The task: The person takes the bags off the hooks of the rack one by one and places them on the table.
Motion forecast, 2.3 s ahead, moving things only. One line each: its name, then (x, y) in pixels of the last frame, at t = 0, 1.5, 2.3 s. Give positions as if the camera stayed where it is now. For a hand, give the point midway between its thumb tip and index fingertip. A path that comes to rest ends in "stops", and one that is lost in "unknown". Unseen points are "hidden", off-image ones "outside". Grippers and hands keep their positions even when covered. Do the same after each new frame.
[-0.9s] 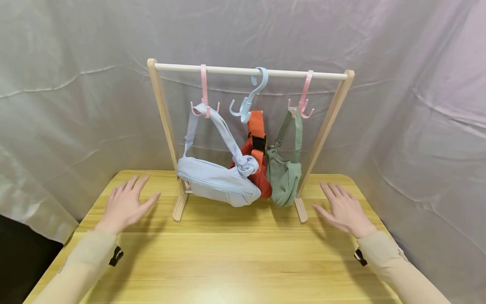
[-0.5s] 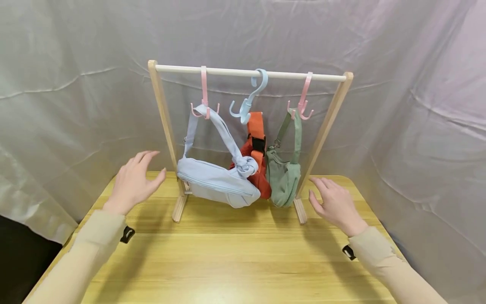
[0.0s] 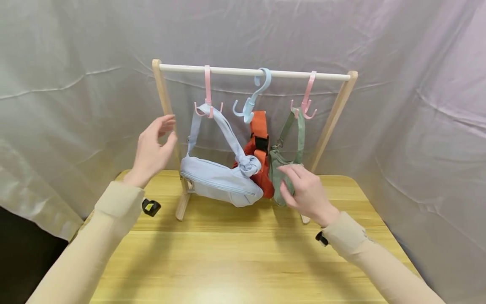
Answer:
left hand: (175, 124) (194, 105) (198, 108)
right hand: (282, 175) (214, 113) (210, 112)

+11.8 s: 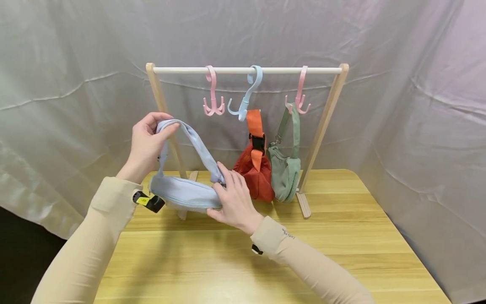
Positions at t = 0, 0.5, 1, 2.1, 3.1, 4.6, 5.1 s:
light blue waist bag: (189, 192) (191, 210) (187, 211) (190, 212) (181, 218) (172, 222) (170, 232)
left hand: (177, 122) (169, 137) (170, 165) unknown
right hand: (214, 199) (214, 197) (218, 195) (219, 190) (207, 190) (203, 197) (199, 206)

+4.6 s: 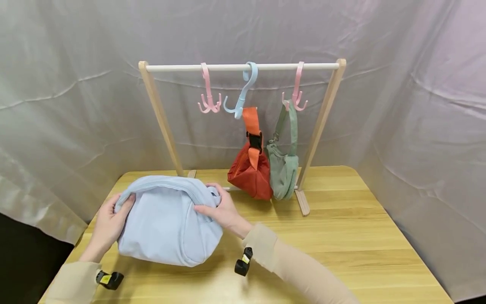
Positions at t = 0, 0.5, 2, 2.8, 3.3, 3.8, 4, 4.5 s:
light blue waist bag: (169, 222) (168, 233) (164, 243) (163, 243) (161, 244) stops
left hand: (135, 199) (140, 207) (144, 226) (140, 222) (141, 220) unknown
right hand: (199, 197) (197, 206) (202, 217) (200, 224) (199, 226) stops

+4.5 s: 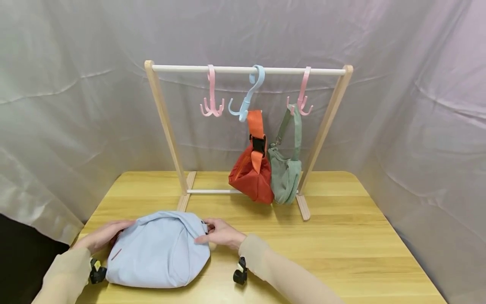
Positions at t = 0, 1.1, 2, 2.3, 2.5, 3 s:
left hand: (138, 224) (135, 221) (156, 188) (173, 173) (183, 164) (207, 146)
right hand: (198, 232) (196, 229) (210, 215) (221, 202) (230, 188) (254, 148)

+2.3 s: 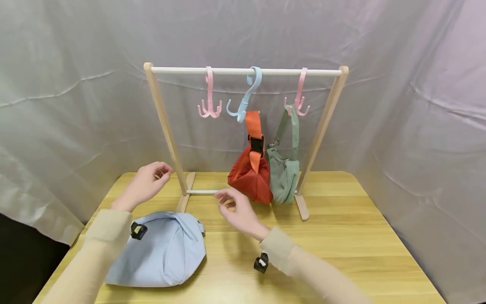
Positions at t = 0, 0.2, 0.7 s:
left hand: (172, 174) (182, 164) (206, 146)
right hand: (220, 202) (229, 187) (252, 148)

